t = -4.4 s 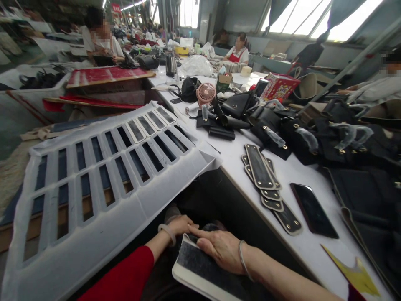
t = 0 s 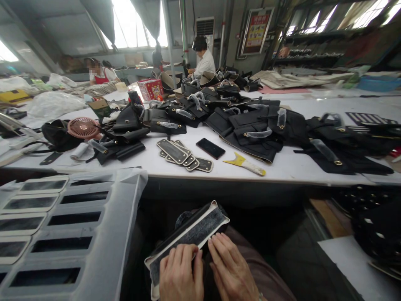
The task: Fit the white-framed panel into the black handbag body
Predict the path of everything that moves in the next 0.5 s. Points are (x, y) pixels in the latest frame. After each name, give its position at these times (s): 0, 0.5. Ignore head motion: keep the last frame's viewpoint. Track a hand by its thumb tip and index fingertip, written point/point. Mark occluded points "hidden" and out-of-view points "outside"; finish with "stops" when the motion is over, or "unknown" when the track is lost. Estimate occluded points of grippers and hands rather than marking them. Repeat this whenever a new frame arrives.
left hand: (195, 251)/(198, 255) (180, 263)/(185, 267)
right hand: (221, 262)/(208, 244) (205, 275)/(191, 259)

